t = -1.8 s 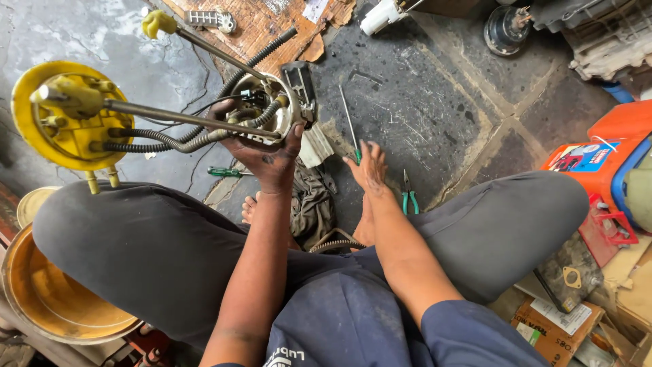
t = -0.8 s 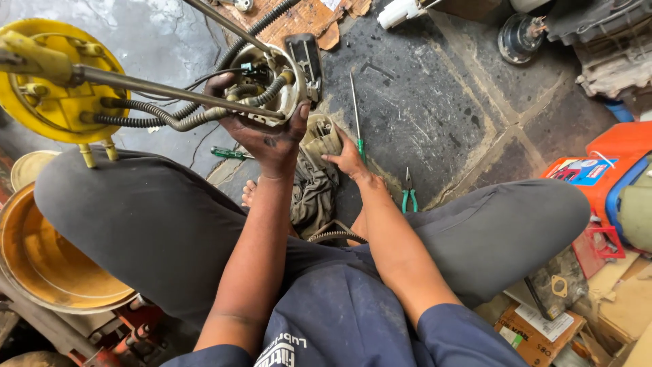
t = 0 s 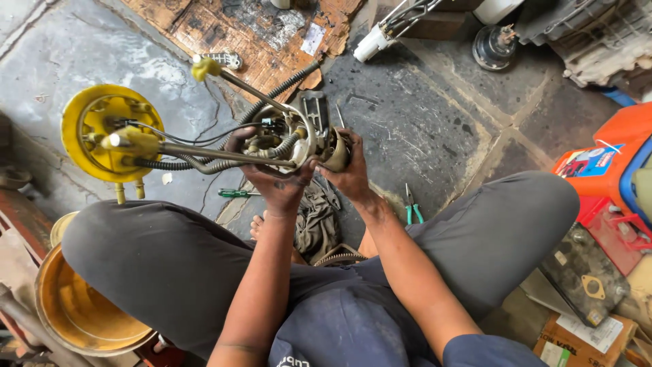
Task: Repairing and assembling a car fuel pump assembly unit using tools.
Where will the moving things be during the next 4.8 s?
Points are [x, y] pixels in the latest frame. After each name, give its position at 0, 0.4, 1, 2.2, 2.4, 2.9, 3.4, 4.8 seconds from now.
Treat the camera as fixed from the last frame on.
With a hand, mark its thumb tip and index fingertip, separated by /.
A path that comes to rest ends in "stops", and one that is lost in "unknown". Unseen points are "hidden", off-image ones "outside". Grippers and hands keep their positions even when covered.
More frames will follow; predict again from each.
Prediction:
fuel pump assembly with yellow flange, rods and hoses: [277, 139] [273, 142] [264, 143] [266, 168] [268, 170] [277, 166] [277, 167] [272, 166]
off-white plastic pump reservoir cup: [336, 151] [353, 141] [362, 126] [335, 92] [328, 95] [297, 54] [240, 63] [303, 113]
left hand: [311, 163]/[251, 128] [305, 162]/[241, 133] [292, 166]/[231, 133] [295, 196]/[256, 162] [296, 197]/[257, 166] [298, 206]/[254, 173] [310, 203]/[255, 166] [288, 212]/[233, 144]
right hand: [315, 166]/[339, 131] [314, 170]/[338, 134] [309, 175]/[334, 131] [352, 153]/[334, 140] [349, 151]/[333, 141] [355, 149]/[342, 133] [351, 149]/[322, 130] [352, 150]/[320, 139]

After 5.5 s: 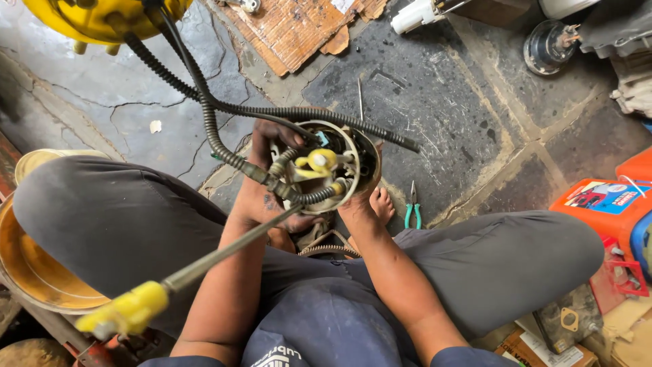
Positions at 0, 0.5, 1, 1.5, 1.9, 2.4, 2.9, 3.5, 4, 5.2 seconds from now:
fuel pump assembly with yellow flange, rods and hoses: [316, 166] [289, 123] [281, 108] [310, 144] [324, 144] [341, 154] [324, 141] [337, 148] [308, 128] [300, 141]
off-white plastic pump reservoir cup: [366, 163] [346, 142] [340, 135] [363, 148] [368, 142] [375, 144] [367, 144] [380, 148] [355, 136] [352, 142]
left hand: [315, 215]/[288, 135] [297, 173]/[258, 93] [287, 151]/[251, 79] [308, 198]/[283, 116] [340, 202]/[298, 110] [345, 205]/[318, 127] [334, 183]/[302, 115] [335, 202]/[302, 110] [326, 174]/[275, 82] [317, 183]/[259, 96]
right hand: [376, 140]/[342, 125] [376, 136]/[346, 121] [373, 133]/[342, 119] [383, 146]/[349, 119] [376, 125]/[344, 114] [371, 128]/[349, 124] [388, 143]/[366, 133] [380, 134]/[353, 117] [378, 136]/[355, 116] [372, 136]/[349, 122]

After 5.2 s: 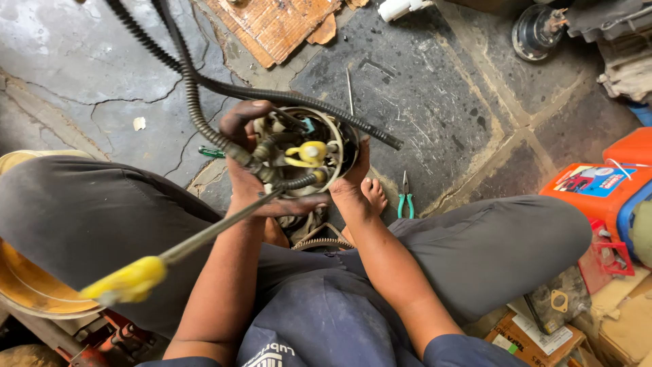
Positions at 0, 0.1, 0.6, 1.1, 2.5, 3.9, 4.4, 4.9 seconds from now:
fuel pump assembly with yellow flange, rods and hoses: [297, 151] [289, 148] [276, 159] [271, 167] [281, 148] [308, 152] [300, 145] [318, 153]
off-white plastic pump reservoir cup: [348, 146] [346, 147] [343, 159] hidden [402, 213] stops
left hand: [315, 193]/[252, 106] [313, 189]/[248, 110] [287, 192]/[215, 113] [272, 203]/[192, 120] [314, 212]/[241, 99] [326, 207]/[282, 101] [324, 200]/[283, 100] [338, 204]/[311, 114]
right hand: [367, 137]/[343, 123] [367, 135]/[345, 122] [362, 134]/[341, 122] [314, 159]/[312, 153] [344, 156]/[335, 132] [340, 161]/[348, 157] [340, 160]/[345, 157] [344, 160]/[367, 154]

